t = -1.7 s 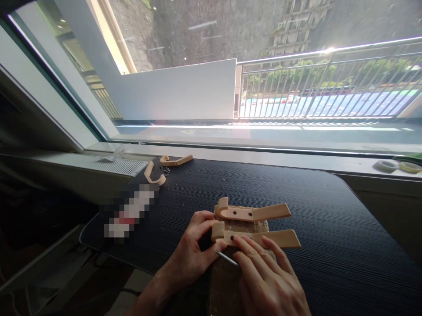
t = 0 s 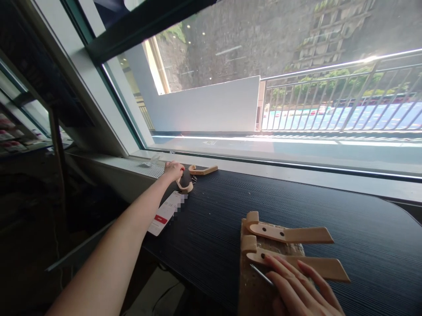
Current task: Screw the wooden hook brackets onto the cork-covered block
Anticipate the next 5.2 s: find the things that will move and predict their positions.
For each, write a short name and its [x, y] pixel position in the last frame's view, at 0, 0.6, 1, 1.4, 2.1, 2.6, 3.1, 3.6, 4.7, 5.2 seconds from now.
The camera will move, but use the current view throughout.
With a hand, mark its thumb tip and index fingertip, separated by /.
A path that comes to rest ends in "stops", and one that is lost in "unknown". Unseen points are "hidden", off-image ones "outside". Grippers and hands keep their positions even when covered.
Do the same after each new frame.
wooden hook bracket: hidden hidden [291, 263] [296, 264] [297, 265] [300, 267] [297, 265] [308, 268] stops
black-handled screwdriver: hidden hidden [266, 279] [270, 283] [269, 287] [270, 292] [362, 282] hidden [392, 294] [375, 302]
small metal screw: hidden hidden [186, 162] [225, 195] [273, 231] [273, 232] hidden hidden hidden hidden
left hand: [184, 170]/[185, 171] [186, 176]/[186, 174] [192, 162]/[189, 158] [230, 200]/[230, 185] [270, 230]/[280, 233] [268, 231]/[275, 233] [289, 250]/[292, 258] [303, 271]/[292, 274] [305, 269]/[299, 273] [307, 274]/[293, 275]

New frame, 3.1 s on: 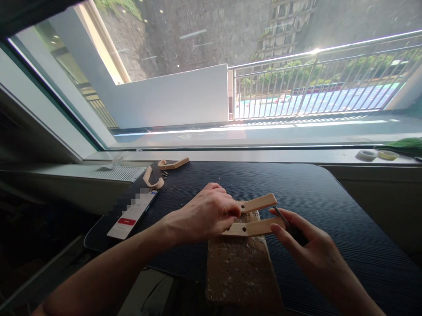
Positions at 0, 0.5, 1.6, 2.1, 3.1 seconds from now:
black-handled screwdriver: [290, 227] hidden [305, 229] [292, 238] [260, 226]
left hand: [237, 218]/[240, 224] [249, 231]/[242, 237] [252, 230]/[249, 234] [253, 233]/[244, 237] [249, 230]/[241, 235]

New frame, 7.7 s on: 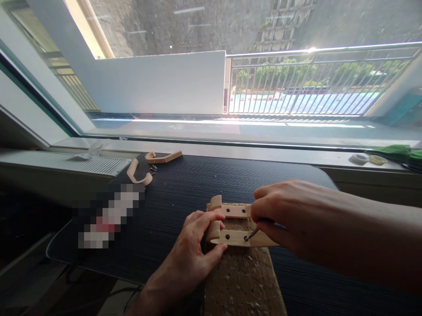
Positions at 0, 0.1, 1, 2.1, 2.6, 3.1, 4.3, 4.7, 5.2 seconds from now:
wooden hook bracket: [251, 238] [251, 238] [255, 249] [258, 248] stops
black-handled screwdriver: hidden hidden [259, 239] [267, 230] [263, 224] [263, 228] [265, 233] [271, 231] [268, 222]
left hand: [219, 243]/[225, 218] [219, 243]/[226, 218] [241, 250]/[250, 236] [255, 245]/[254, 250] [254, 244]/[262, 238] [253, 243]/[253, 246] [254, 246]/[254, 250] [257, 246]/[258, 248] [255, 246]/[257, 246]

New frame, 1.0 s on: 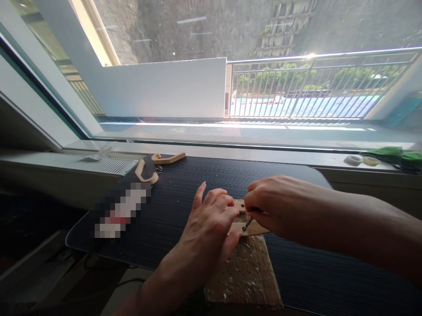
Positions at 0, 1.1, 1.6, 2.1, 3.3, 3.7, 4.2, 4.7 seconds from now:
black-handled screwdriver: [252, 219] [258, 212] [255, 207] [255, 211] [256, 213] [261, 211] [259, 205] [261, 219]
left hand: [237, 230]/[245, 218] [250, 228]/[249, 232] [249, 227]/[256, 223] [248, 226]/[248, 229] [249, 229]/[249, 233] [251, 229]/[253, 231] [250, 229]/[252, 229] [252, 231]/[249, 237]
right hand: [259, 214]/[266, 225] [262, 220]/[259, 217] [253, 214]/[260, 216] [255, 215]/[263, 221] [266, 218]/[267, 225] [262, 214]/[267, 214] [257, 208]/[265, 209] [268, 221]/[276, 230]

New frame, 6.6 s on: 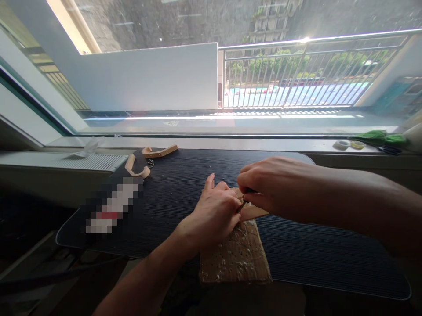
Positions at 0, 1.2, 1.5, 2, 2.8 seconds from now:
left hand: [243, 213]/[238, 220] [243, 215]/[245, 217] [234, 211]/[239, 214] [229, 222]/[232, 212] [231, 219]/[234, 212]
right hand: [252, 201]/[259, 204] [245, 201]/[256, 209] [244, 202]/[252, 208] [244, 199]/[254, 205] [242, 199]/[251, 205]

